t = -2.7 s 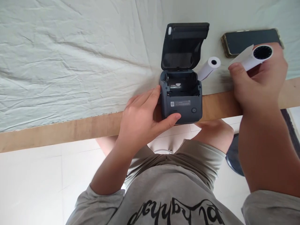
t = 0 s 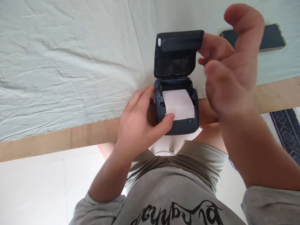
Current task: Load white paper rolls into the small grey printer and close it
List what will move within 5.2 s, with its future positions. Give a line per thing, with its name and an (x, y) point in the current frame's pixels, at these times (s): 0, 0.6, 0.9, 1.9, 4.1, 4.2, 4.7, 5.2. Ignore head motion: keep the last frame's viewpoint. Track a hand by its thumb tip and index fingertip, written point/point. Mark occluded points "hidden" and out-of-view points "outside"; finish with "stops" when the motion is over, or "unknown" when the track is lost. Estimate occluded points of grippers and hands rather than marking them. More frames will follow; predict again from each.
thin white paper roll with wide black core: (240, 63) (240, 63) (240, 63) (240, 63) (240, 63) (240, 63) (235, 64) (204, 87)
thick white paper roll with narrow core: (178, 103) (180, 113) (180, 113) (180, 113) (200, 69) stops
left hand: (167, 113)/(159, 89) (170, 121)/(169, 94) (172, 125)/(165, 90) (180, 132)/(161, 92) (176, 126)/(159, 93) stops
right hand: (201, 69)/(219, 20) (181, 95)/(176, 79) (186, 91)/(177, 78) (197, 91)/(183, 70) (193, 87)/(201, 60) (210, 84)/(225, 56) (215, 73)/(229, 52) (200, 95)/(187, 77)

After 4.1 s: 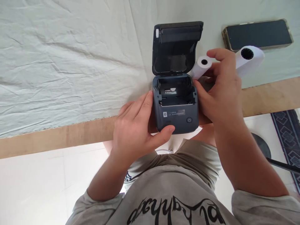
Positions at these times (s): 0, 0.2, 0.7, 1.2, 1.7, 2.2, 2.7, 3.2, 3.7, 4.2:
thin white paper roll with wide black core: (245, 60) (245, 60) (237, 63) (204, 86) (174, 93) (176, 104) (180, 114) stops
left hand: (174, 127)/(158, 92) (174, 126)/(158, 92) (173, 126)/(157, 92) (174, 127)/(159, 92) (173, 127)/(157, 95) (168, 111)/(156, 95) (169, 116)/(155, 95) (175, 134)/(171, 97) (175, 133)/(158, 85) (177, 133)/(159, 91)
right hand: (193, 86)/(202, 58) (211, 83)/(227, 54) (216, 72)/(231, 50) (199, 95)/(187, 75) (181, 93)/(182, 97) (188, 113)/(184, 96) (211, 75)/(207, 84) (177, 96)/(214, 104) (197, 89)/(204, 107) (197, 83)/(201, 102)

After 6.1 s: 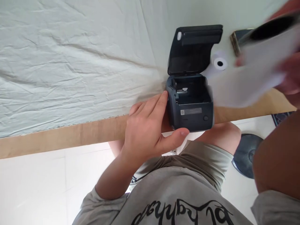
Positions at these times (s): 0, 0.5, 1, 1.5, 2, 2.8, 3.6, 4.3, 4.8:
thin white paper roll with wide black core: hidden (261, 64) (253, 60) stops
thick white paper roll with narrow core: (216, 66) (216, 66) (216, 66) (219, 77) (216, 77) (213, 76) (204, 83) (191, 98) (194, 101)
left hand: (185, 130)/(169, 93) (188, 129)/(172, 94) (188, 127)/(171, 94) (188, 128)/(172, 93) (189, 129)/(171, 92) (191, 128)/(171, 94) (187, 130)/(172, 92) (199, 147)/(188, 103) (201, 152)/(187, 116)

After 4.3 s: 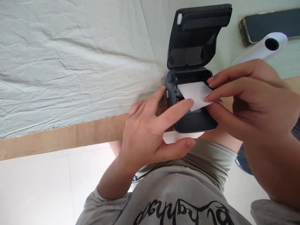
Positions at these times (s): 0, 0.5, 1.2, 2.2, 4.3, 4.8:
thick white paper roll with narrow core: (194, 94) (196, 98) (203, 107) (203, 107) hidden hidden
left hand: (204, 152)/(190, 100) (205, 154)/(189, 115) (201, 150)/(185, 95) (193, 133)/(176, 87) (187, 123)/(174, 87) (187, 122)/(171, 90)
right hand: (205, 100)/(205, 101) (223, 60)/(235, 22) (204, 88)/(195, 68) (227, 71)/(197, 65) unknown

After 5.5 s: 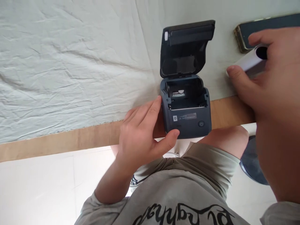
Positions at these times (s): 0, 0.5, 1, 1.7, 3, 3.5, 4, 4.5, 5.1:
thin white paper roll with wide black core: (248, 61) (251, 59) (215, 80) (180, 89) (188, 105) (191, 116) (192, 117) (195, 114) (190, 114)
left hand: (178, 129)/(168, 97) (179, 129)/(165, 98) (178, 128)/(165, 98) (179, 130)/(167, 97) (182, 115)/(170, 83) (169, 94)/(167, 85) (173, 100)/(168, 88) (193, 146)/(169, 99) (188, 135)/(167, 96)
right hand: (221, 73)/(240, 39) (219, 76)/(257, 36) (205, 87)/(212, 75) (182, 90)/(190, 88) unknown

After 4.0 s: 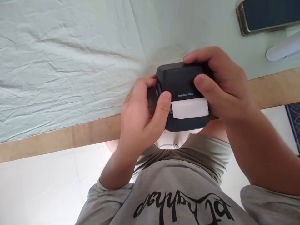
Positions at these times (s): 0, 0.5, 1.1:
left hand: (170, 92)/(163, 79) (190, 139)/(165, 91) (186, 127)/(163, 88)
right hand: (194, 80)/(178, 66) (199, 77)/(180, 65) (215, 65)/(185, 61)

